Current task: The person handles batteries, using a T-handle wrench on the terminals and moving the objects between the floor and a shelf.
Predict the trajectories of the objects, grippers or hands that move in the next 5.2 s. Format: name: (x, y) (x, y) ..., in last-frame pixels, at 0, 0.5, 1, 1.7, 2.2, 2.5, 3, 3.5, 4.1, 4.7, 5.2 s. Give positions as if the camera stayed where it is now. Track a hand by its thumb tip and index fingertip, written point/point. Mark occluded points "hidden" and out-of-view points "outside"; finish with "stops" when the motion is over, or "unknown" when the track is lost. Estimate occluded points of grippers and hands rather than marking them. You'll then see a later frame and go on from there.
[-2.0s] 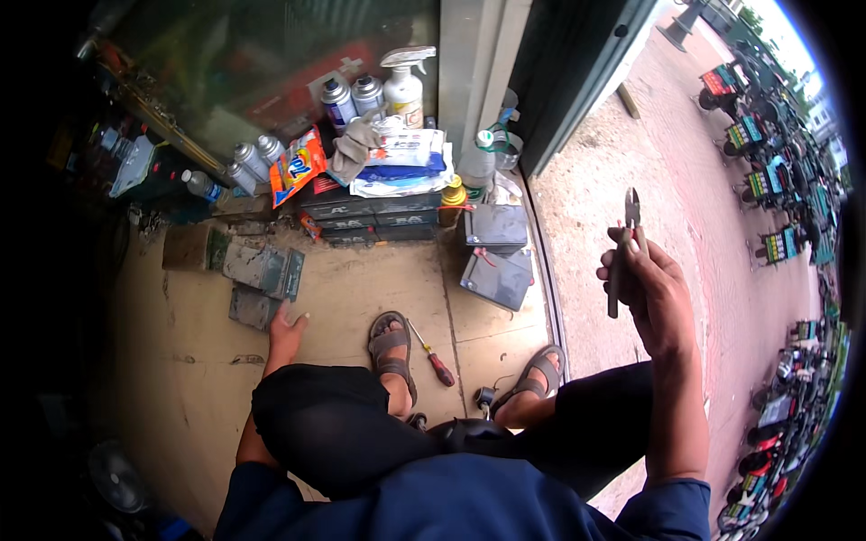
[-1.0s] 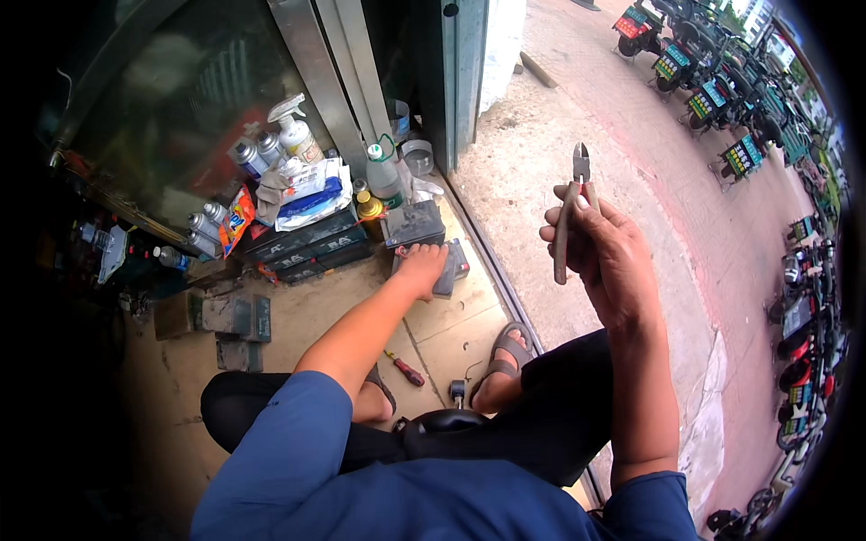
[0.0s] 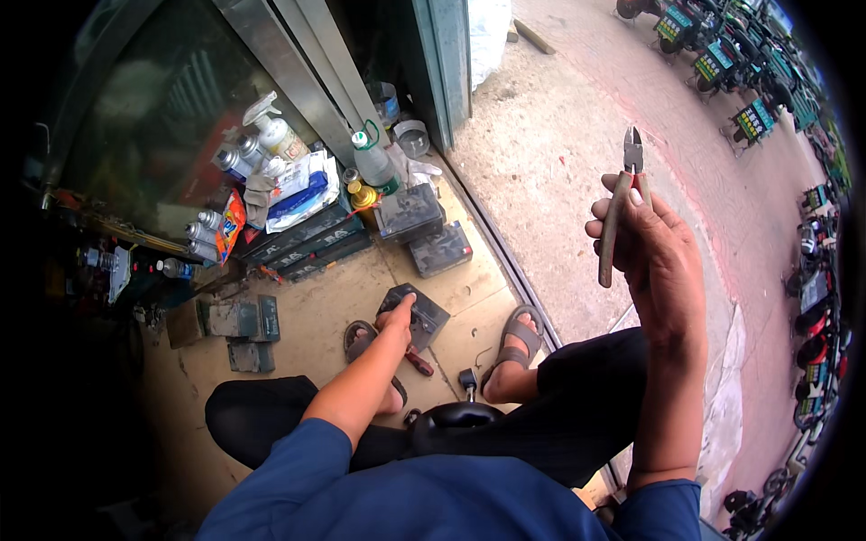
red-handled cutting pliers: (626, 193) (620, 187) (578, 308) (571, 299) stops
metal T-handle wrench: hidden (629, 305) (629, 305) (629, 305) (632, 309) (663, 267) (746, 165) (469, 277) (427, 324) (426, 330) (449, 329)
left hand: (414, 296)/(402, 312) (404, 301)/(402, 307) (408, 339)/(392, 288) (401, 338)/(369, 313) (422, 363)/(411, 366) (407, 337)/(394, 338) (414, 323)/(389, 314) (426, 312)/(383, 292) (432, 328)/(385, 292) stops
right hand: (636, 193)/(607, 184) (625, 181)/(609, 182) (575, 297)/(570, 305) (595, 319)/(605, 319) (606, 334)/(602, 340) (657, 270)/(650, 267) (787, 125)/(753, 116) (461, 244)/(445, 245) (427, 301)/(415, 302) (423, 311)/(416, 308) (451, 306)/(451, 299)

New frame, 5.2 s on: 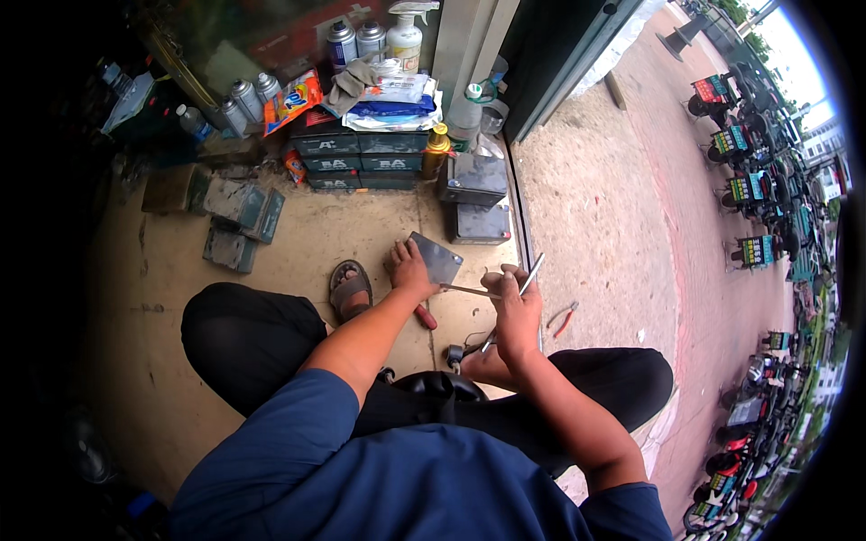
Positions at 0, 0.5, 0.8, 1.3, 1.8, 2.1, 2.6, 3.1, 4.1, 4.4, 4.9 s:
metal T-handle wrench: (495, 296) (494, 299) (494, 305) (480, 273) (446, 276) (449, 281) (462, 261) (461, 260) (499, 261) (520, 242) (529, 256)
dusty black battery: (434, 260) (435, 260) (434, 260) (435, 259) (421, 248) (435, 263) stops
left hand: (439, 290)/(407, 238) (440, 290)/(407, 239) (440, 290)/(408, 238) (438, 296)/(422, 234) (438, 281)/(433, 242) (455, 277)/(455, 260) (455, 278)/(448, 274) (446, 273)/(438, 272) (444, 286)/(434, 281) (437, 265)/(436, 263) (440, 258)/(442, 260)
right hand: (505, 276)/(502, 269) (501, 281)/(496, 274) (498, 292)/(500, 282) (480, 255)/(489, 247) (428, 274)/(415, 256) (443, 257)/(472, 213) (454, 260)/(460, 242) (450, 267)/(456, 263) (510, 239)/(496, 234) (533, 226)/(528, 210) (549, 234)/(531, 243)

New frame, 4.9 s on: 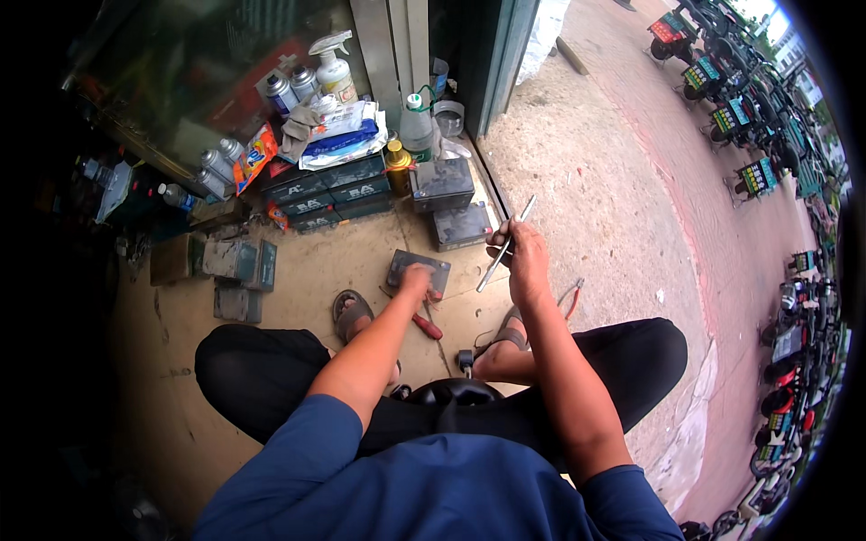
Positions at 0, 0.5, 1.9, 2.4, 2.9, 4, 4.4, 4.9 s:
metal T-handle wrench: (502, 246) (497, 243) (445, 271) (430, 197) (417, 198) (418, 187) (424, 201) (431, 217)
left hand: (431, 268)/(435, 270) (447, 265)/(427, 273) (439, 271)/(438, 264) (424, 301)/(403, 257) (414, 299)/(401, 253) (441, 251)/(432, 240) (415, 231)/(419, 230) (415, 232)/(427, 230)
right hand: (517, 219)/(501, 232) (509, 213)/(491, 230) (433, 277)/(425, 280) (434, 211)/(438, 209) (425, 212)/(427, 209) (419, 210)/(422, 208) (410, 213)/(409, 209) (399, 218)/(399, 216)

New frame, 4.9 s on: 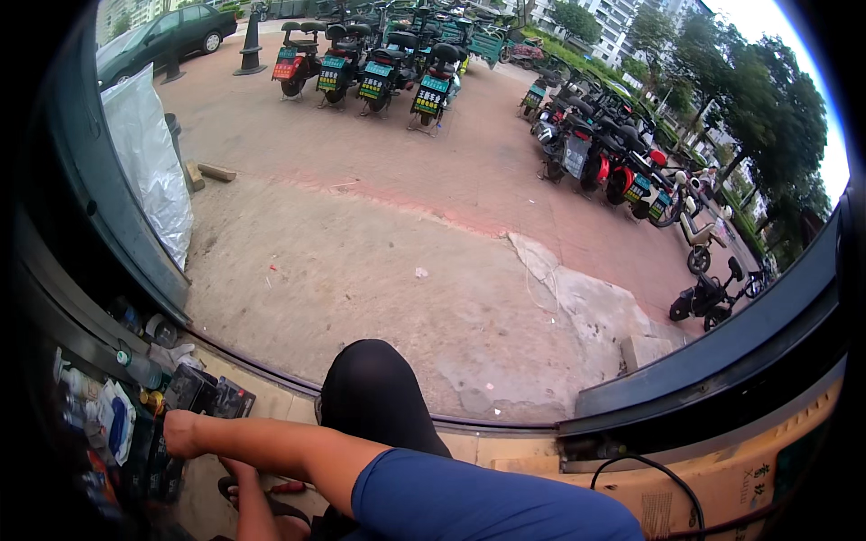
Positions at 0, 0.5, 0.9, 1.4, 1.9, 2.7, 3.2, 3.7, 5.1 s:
metal T-handle wrench: (197, 429) (211, 433) (224, 415) (226, 422) (224, 423) (218, 421) (231, 413) (225, 409) (220, 396)
left hand: (218, 435)/(223, 425) (227, 433)/(233, 432) (242, 433)/(237, 429) (240, 429)/(241, 433) (239, 434)/(241, 437) (236, 434)/(234, 434) (255, 435)/(251, 435) (259, 433)/(260, 435) (167, 389)/(177, 391)
right hand: (185, 447)/(185, 445) (196, 446)/(171, 405) (212, 432)/(212, 426) (213, 435)/(209, 427) (212, 438)/(206, 427) (211, 434)/(205, 426) (215, 429)/(213, 424) (216, 420)/(217, 414) (203, 400)/(196, 399)

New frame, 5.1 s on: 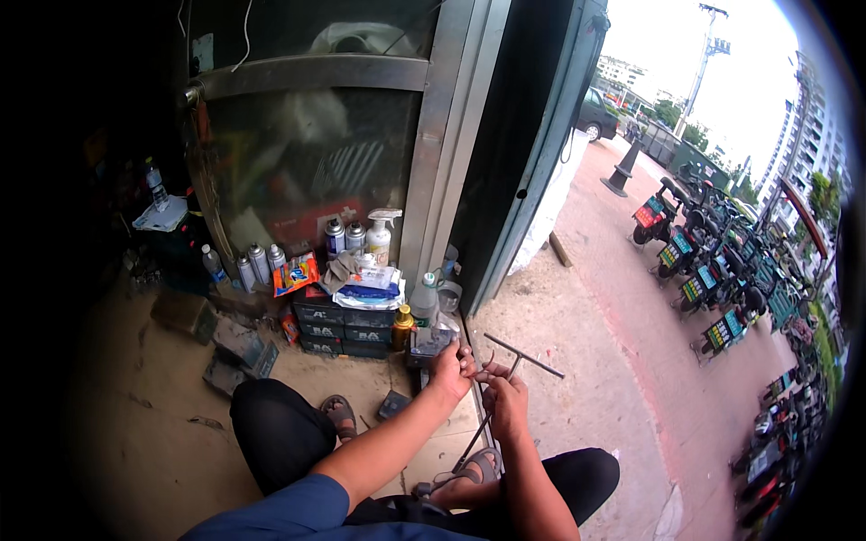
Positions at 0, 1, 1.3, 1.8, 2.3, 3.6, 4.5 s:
metal T-handle wrench: (503, 385) (582, 332) (608, 340) (608, 345) (584, 338) (581, 335) (553, 347)
short red wire: (484, 365) (453, 391) (444, 428) (471, 409) (400, 254) hidden hidden
left hand: (454, 335)/(460, 344) (447, 384)/(451, 382) (440, 428)/(443, 426) (462, 415)/(467, 411) (388, 259)/(391, 256) (285, 373)/(281, 378) (367, 365)/(375, 335)
right hand: (491, 374)/(484, 368) (572, 316)/(563, 318) (602, 321)/(593, 322) (601, 327)/(591, 328) (579, 323)/(571, 325) (581, 329)/(571, 322) (559, 317)/(541, 338)

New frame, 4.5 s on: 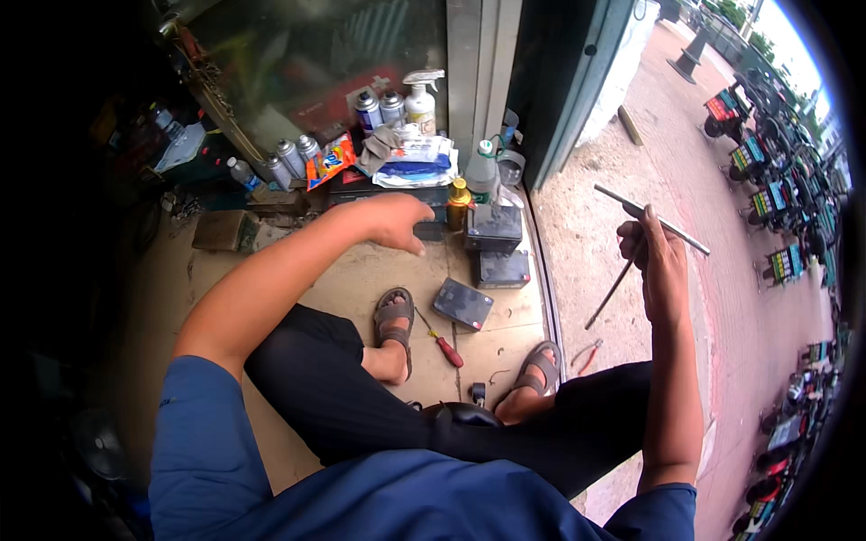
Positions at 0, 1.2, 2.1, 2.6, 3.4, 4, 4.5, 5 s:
metal T-handle wrench: (639, 246) (633, 263) (604, 238) (628, 235) (638, 227) (681, 263) (668, 251) (663, 242)
dusty black battery: (463, 304) (453, 300) (323, 287) stops
left hand: (415, 254)/(425, 217) (441, 319)/(449, 288) (368, 271)/(363, 267) (377, 258)/(375, 258) (425, 314)/(425, 315) (486, 305)/(482, 283) (500, 295)/(509, 275) (496, 254)/(505, 211)
right hand: (649, 207)/(624, 232) (642, 221)/(623, 237) (611, 202)/(593, 219) (638, 207)/(622, 223) (646, 200)/(623, 210) (691, 232)/(666, 237) (677, 221)/(653, 225) (671, 216)/(646, 223)

